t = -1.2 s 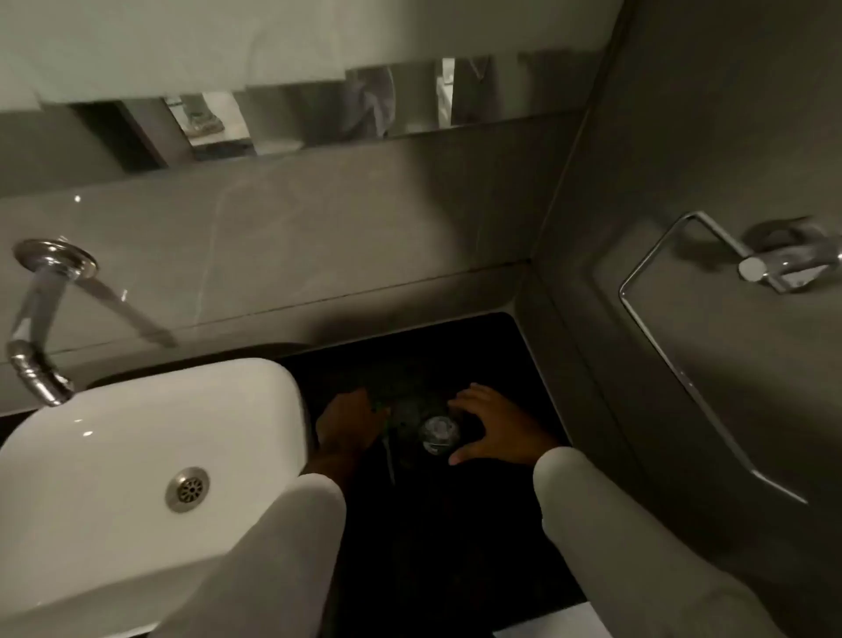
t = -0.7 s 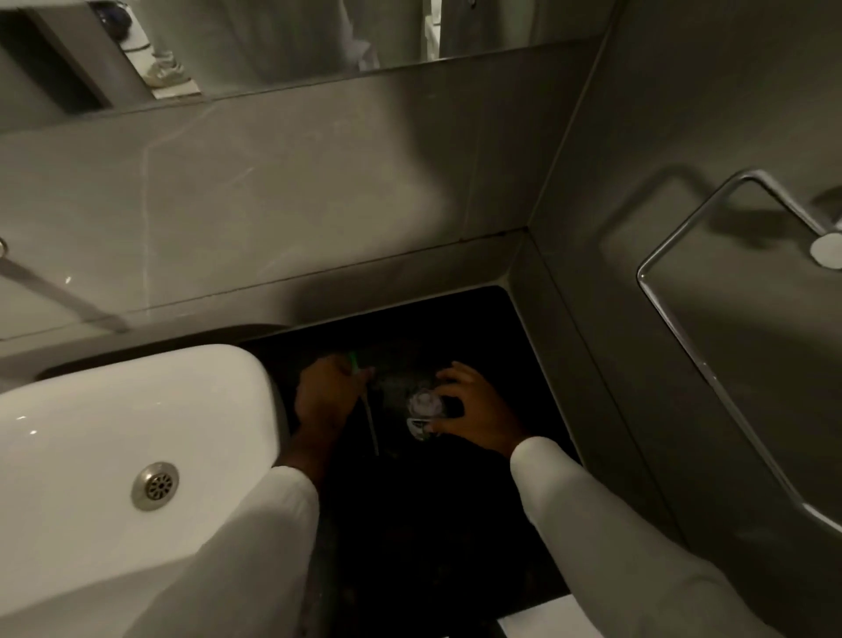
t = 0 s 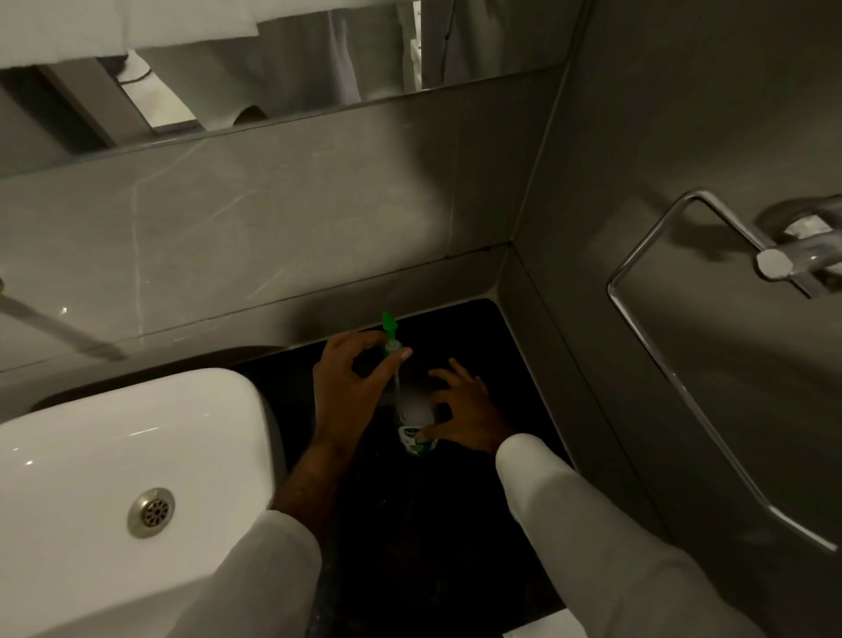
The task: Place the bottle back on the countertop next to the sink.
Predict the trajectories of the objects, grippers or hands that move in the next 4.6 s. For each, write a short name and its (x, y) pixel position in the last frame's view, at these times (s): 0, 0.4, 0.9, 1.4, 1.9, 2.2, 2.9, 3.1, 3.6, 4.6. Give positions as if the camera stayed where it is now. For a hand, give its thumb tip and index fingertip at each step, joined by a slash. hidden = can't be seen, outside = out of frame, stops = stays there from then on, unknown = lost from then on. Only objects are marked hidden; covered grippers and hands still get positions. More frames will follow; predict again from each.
green pump lid with dip tube: (393, 345) (398, 350) (419, 389) (416, 397) (411, 391) (416, 389) (408, 393) (413, 392) (415, 397) (412, 408)
left hand: (405, 353)/(389, 337) (410, 358)/(396, 344) (414, 402)/(416, 386) (421, 416)/(406, 368) (422, 408)/(405, 374) (423, 406)/(407, 375) (421, 408)/(411, 391) (422, 407)/(422, 392) (427, 416)/(414, 413) (419, 386)/(417, 381)

